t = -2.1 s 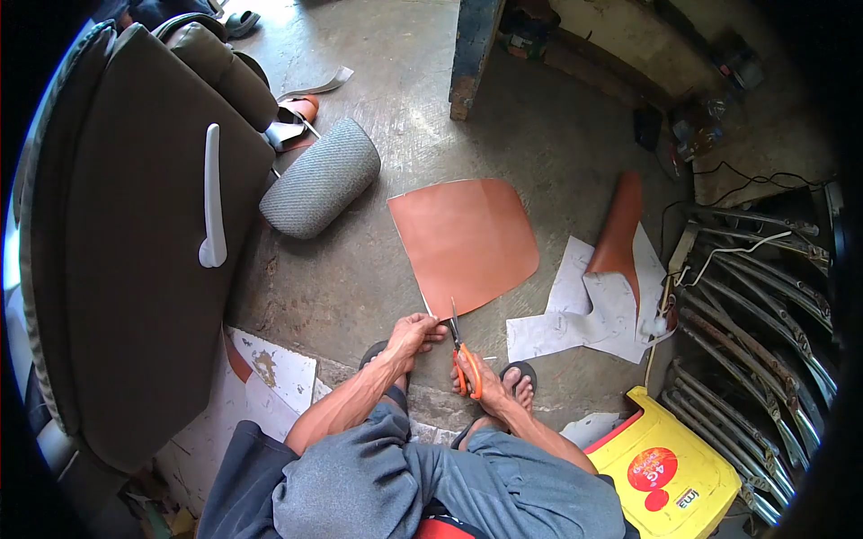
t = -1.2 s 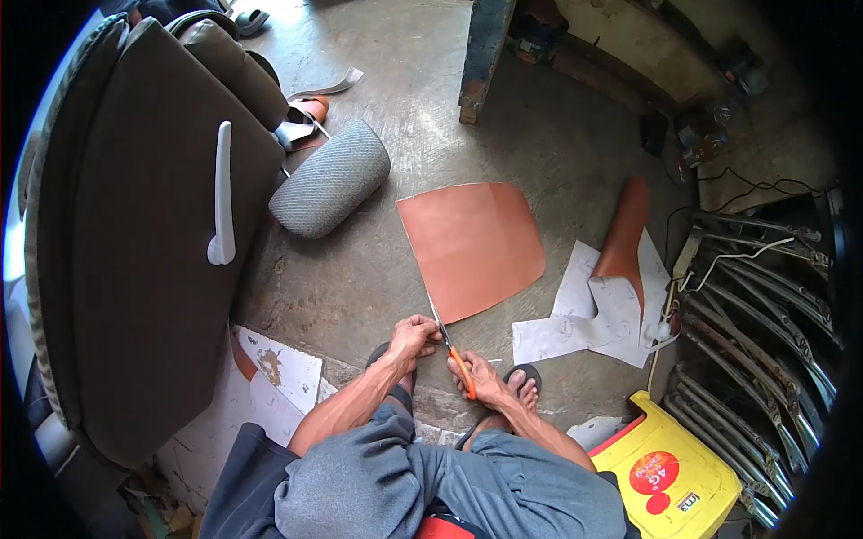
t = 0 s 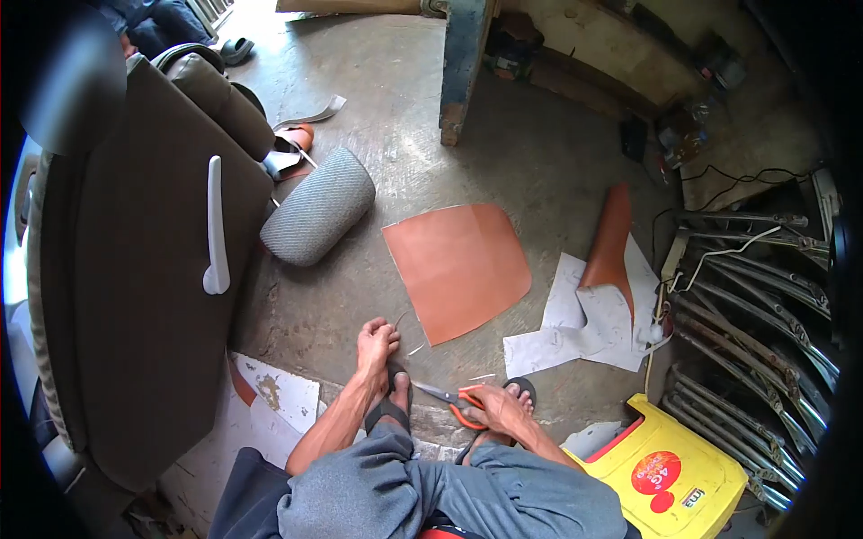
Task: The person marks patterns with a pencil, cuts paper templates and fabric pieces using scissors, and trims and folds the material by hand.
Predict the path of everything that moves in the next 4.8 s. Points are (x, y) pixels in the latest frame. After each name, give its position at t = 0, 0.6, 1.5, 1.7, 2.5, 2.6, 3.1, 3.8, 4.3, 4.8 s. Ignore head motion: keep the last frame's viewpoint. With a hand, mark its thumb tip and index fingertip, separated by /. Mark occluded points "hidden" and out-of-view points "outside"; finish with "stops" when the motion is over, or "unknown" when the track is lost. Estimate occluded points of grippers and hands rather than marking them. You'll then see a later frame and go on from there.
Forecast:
rounded brown leather panel: (457, 269) (465, 259) (502, 223) stops
gray car headrest: (317, 206) (317, 206) (329, 193) (348, 237) (446, 327) (446, 323) (434, 328) stops
rectangular brown leather piece: (565, 292) (565, 292) (565, 292) (565, 292) (575, 304) (575, 304) (512, 361) (435, 328) (410, 329) (401, 330)
large white-backed leather remnant: (611, 286) (626, 290) (636, 295) (632, 296) (605, 280) stops
left hand: (392, 326)/(388, 319) (449, 280)/(418, 287) (330, 238)/(324, 172) (336, 260)/(342, 184) (415, 277)/(412, 257) (400, 288)/(390, 268) (512, 394)/(524, 318) (362, 320)/(367, 315) (331, 325)/(333, 317) (321, 337)/(324, 328)
right hand: (464, 411)/(467, 391) (521, 371)/(523, 360) (544, 358)/(558, 343) (578, 348)/(599, 341) (548, 336)/(566, 317) (546, 336)/(564, 317) (549, 363)/(554, 337) (528, 281)/(540, 266) (502, 309)/(511, 301) (495, 329)/(502, 328)

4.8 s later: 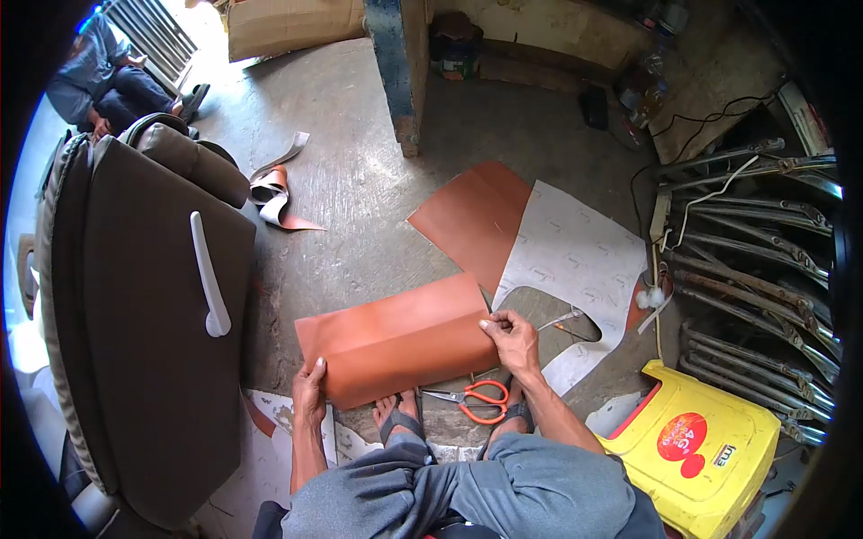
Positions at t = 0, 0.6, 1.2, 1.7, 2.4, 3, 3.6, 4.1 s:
gray car headrest: (401, 329) (401, 329) hidden hidden (376, 338) (396, 306) hidden hidden
rectangular brown leather piece: (398, 341) (418, 304) (422, 304) (421, 312) (481, 328) (475, 328) (448, 308) (440, 305)
left hand: (322, 360)/(324, 351) (411, 341)/(393, 313) (412, 334)/(399, 301) (380, 344)/(372, 339) (382, 355)/(365, 346) (393, 331)/(380, 327) (361, 270)/(358, 273) (436, 329)/(432, 296)
right hand: (483, 323)/(491, 321) (478, 371)/(486, 377) (487, 335)/(499, 337) (493, 340)/(498, 332) (551, 280)/(546, 271) (544, 281)/(539, 274) (528, 250)/(536, 240) (444, 317)/(449, 286)

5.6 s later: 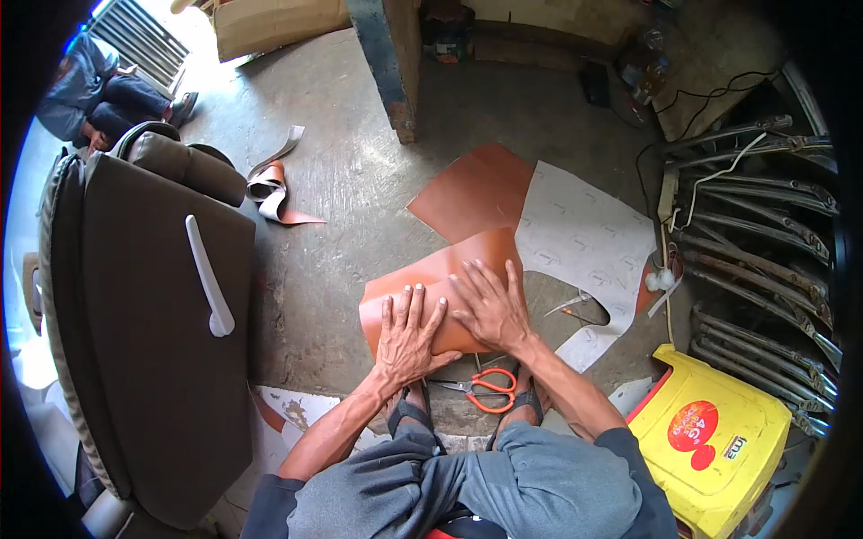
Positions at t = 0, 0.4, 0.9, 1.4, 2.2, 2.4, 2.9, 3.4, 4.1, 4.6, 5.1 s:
rectangular brown leather piece: (440, 296) (442, 294) (446, 292) (441, 293) (441, 290) (437, 289) (438, 290) (441, 273) (448, 285) (452, 287) (446, 291)
right hand: (456, 314)/(458, 277) (501, 352)/(506, 339) (489, 319)/(504, 294) (502, 303)/(498, 294) (489, 295)/(483, 290) (485, 291)/(479, 280) (509, 300)/(515, 291) (520, 266)/(530, 243) (504, 298)/(503, 299) (517, 300)/(520, 293) (506, 331)/(511, 329)

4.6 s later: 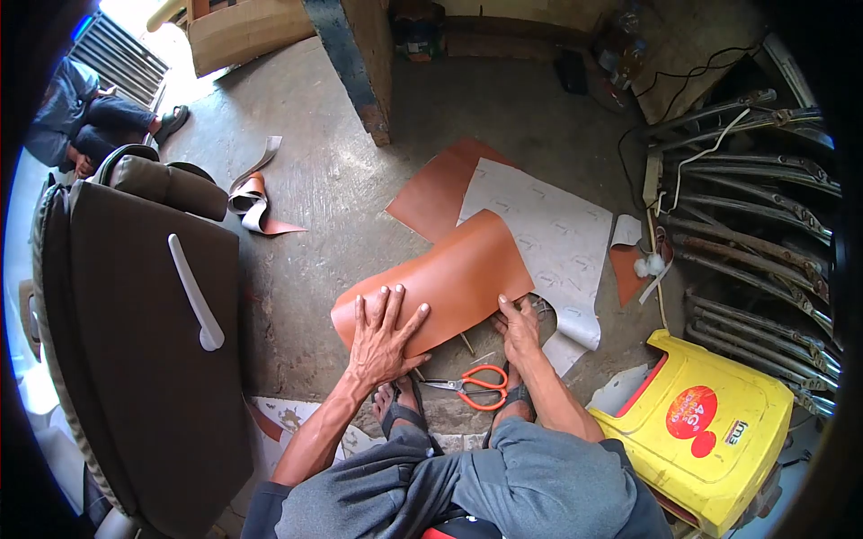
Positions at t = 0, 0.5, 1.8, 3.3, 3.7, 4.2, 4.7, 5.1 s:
orange-handled scissors: (464, 387) (464, 387) (502, 343) (489, 304) (480, 286) (470, 270) (473, 252) (599, 243)
rectangular brown leather piece: (434, 287) (427, 292) (433, 289) (410, 291) (409, 291) (403, 286) (411, 290) (409, 298)
small white-backed leather offcut: hidden hidden hidden hidden hidden hidden (481, 218) (620, 207)
left hand: (426, 359)/(425, 306) (460, 337)/(469, 296) (458, 335)/(474, 302) (461, 339)/(476, 307) (459, 338)/(475, 305) (461, 337)/(477, 308) (460, 338)/(477, 310) (448, 334)/(475, 303)
right hand: (501, 295)/(504, 288) (492, 328)/(498, 326) (490, 356)/(501, 344) (480, 315)/(492, 313) (470, 296)/(488, 296) (458, 281)/(482, 282) (465, 267)/(488, 263) (567, 263)/(590, 246)

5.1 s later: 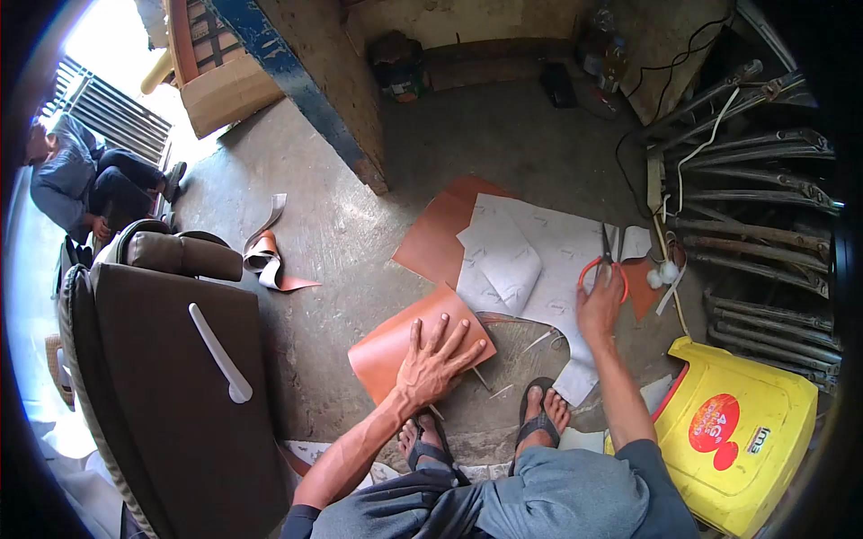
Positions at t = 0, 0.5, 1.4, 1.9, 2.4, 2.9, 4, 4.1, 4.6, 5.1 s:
rectangular brown leather piece: (419, 345) (415, 345) (417, 347) (419, 347) (423, 347) (424, 348) (421, 343) (425, 346) (423, 354) (429, 372)
large white-backed leather remnant: (556, 261) (559, 261) (640, 274) stops
left hand: (461, 375)/(482, 344) (459, 373)/(483, 349) (382, 371)/(352, 362) (372, 367)/(369, 369) (372, 379)/(370, 379) (375, 379)/(345, 361) (440, 375)/(419, 322) (396, 353)/(358, 322) (382, 392)/(374, 390) (396, 418)/(391, 417)
right hand: (575, 289)/(597, 268) (552, 318)/(557, 302) (470, 339)/(483, 324) (473, 328)/(484, 322) (480, 340)/(489, 336) (480, 340)/(489, 335) (472, 342)/(486, 325) (472, 342)/(483, 328) (483, 361)/(494, 354) (494, 383)/(502, 375)

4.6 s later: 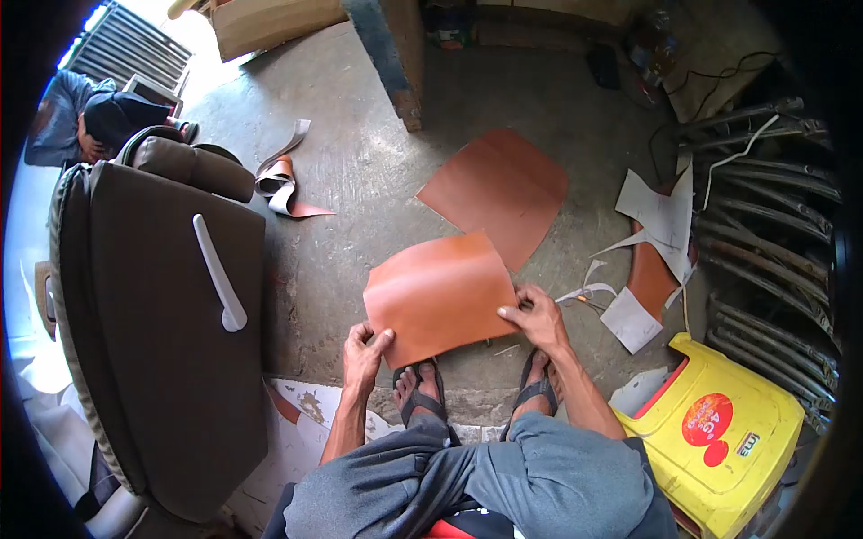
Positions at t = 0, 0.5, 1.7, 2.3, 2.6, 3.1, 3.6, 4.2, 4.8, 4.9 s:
rectangular brown leather piece: (440, 296) (441, 317) (441, 287) (440, 285) (440, 283) (431, 282) (425, 285) stops
left hand: (389, 332)/(380, 330) (400, 363)/(393, 362) (405, 321)/(383, 299) (475, 323)/(475, 278) (471, 322)/(474, 276) (440, 335)/(468, 299) (422, 340)/(455, 317) (425, 331)/(452, 321) stops
right hand: (502, 312)/(513, 307) (508, 337)/(515, 332) (499, 285)/(506, 280) (498, 282)/(505, 278) (496, 285)/(505, 275) (483, 317)/(496, 303) (486, 269)/(482, 273) (562, 288)/(571, 279) (589, 311)/(593, 296) (553, 317)/(552, 308)

